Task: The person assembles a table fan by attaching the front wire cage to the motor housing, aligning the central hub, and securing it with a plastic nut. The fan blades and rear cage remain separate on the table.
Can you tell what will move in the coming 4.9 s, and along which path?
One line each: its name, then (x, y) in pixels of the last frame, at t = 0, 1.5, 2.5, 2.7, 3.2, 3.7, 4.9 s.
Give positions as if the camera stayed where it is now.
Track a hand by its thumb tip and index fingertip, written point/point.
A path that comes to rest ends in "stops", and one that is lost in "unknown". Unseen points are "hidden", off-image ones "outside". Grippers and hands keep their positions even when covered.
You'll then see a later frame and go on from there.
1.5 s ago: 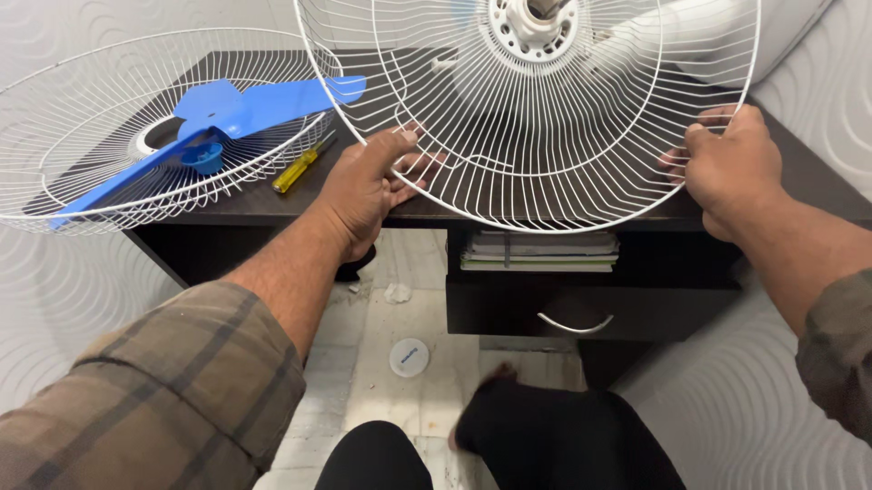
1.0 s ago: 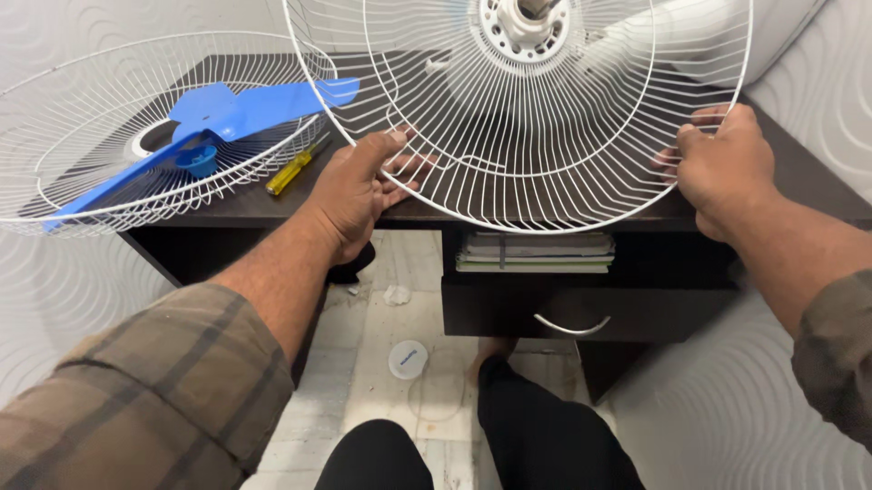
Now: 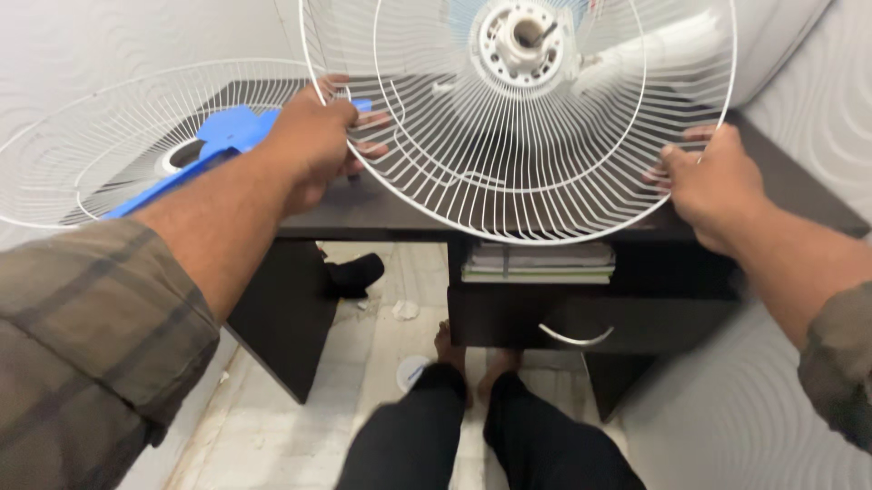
left hand: (350, 110)/(347, 77) (349, 119)/(362, 106) (353, 108)/(330, 68) (343, 128)/(323, 68) (339, 148)/(328, 78) (350, 146)/(313, 84) outside
right hand: (668, 151)/(684, 138) (672, 149)/(686, 138) (676, 164)/(689, 153) (669, 167)/(689, 157) (667, 196)/(678, 196) (694, 19)/outside outside

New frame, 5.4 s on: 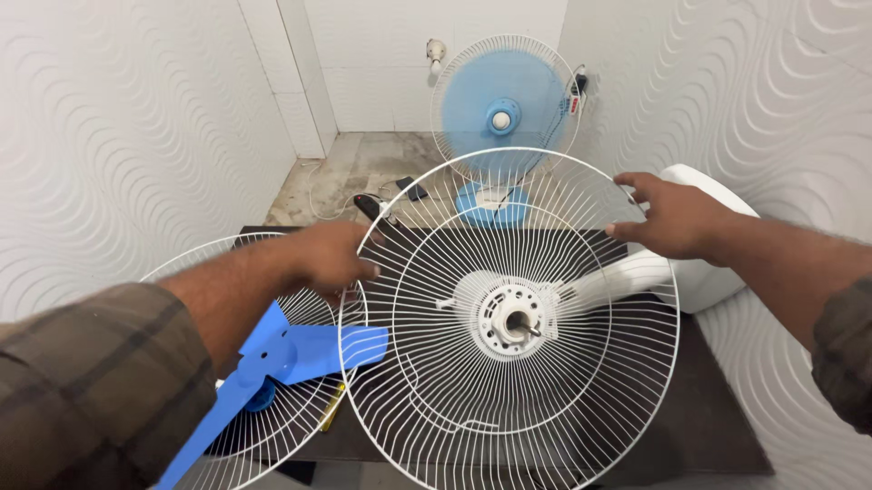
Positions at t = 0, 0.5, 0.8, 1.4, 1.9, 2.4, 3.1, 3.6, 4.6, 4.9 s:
left hand: (375, 269)/(382, 249) (372, 254)/(386, 230) (377, 255)/(390, 231) (381, 258)/(393, 239) (381, 254)/(392, 234) (381, 255)/(393, 238) (380, 254)/(393, 237) (377, 257)/(392, 239) (381, 249)/(378, 233) (375, 256)/(365, 215)
right hand: (608, 234)/(619, 180) (634, 248)/(639, 219) (642, 248)/(642, 230) (650, 247)/(644, 236) (651, 248)/(646, 235) (652, 248)/(649, 236) (650, 250)/(648, 235) (648, 250)/(647, 236) (638, 258)/(644, 222) (629, 268)/(642, 222)

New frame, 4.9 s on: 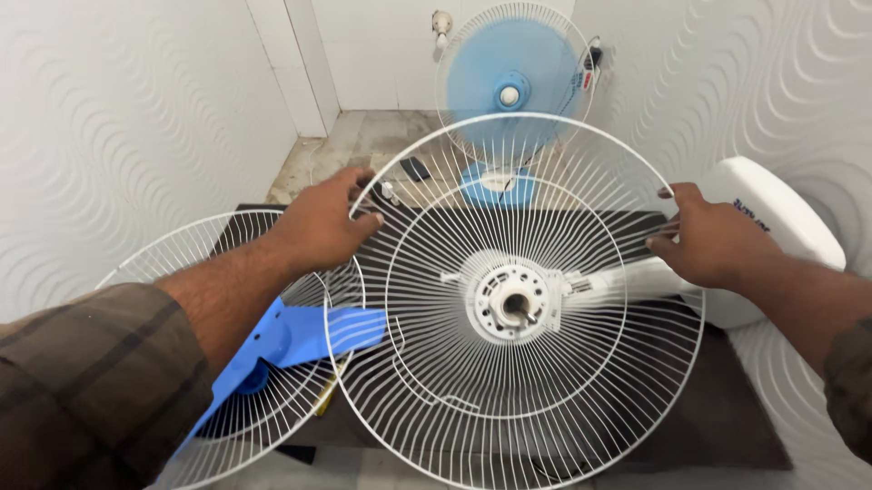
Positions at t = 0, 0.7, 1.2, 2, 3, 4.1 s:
white wire fan cage with perforated hub: (512, 301) (499, 292) (496, 270) (493, 278) (493, 266) (494, 281)
left hand: (379, 220)/(369, 176) (349, 278)/(311, 224) (351, 315)/(308, 273) (398, 381)/(398, 357) (413, 401)/(371, 340) (389, 372)/(392, 344)
right hand: (657, 244)/(675, 194) (656, 275)/(661, 275) (660, 306)/(634, 308) (615, 356)/(608, 344) (619, 352)/(612, 347) (589, 350)/(631, 327)

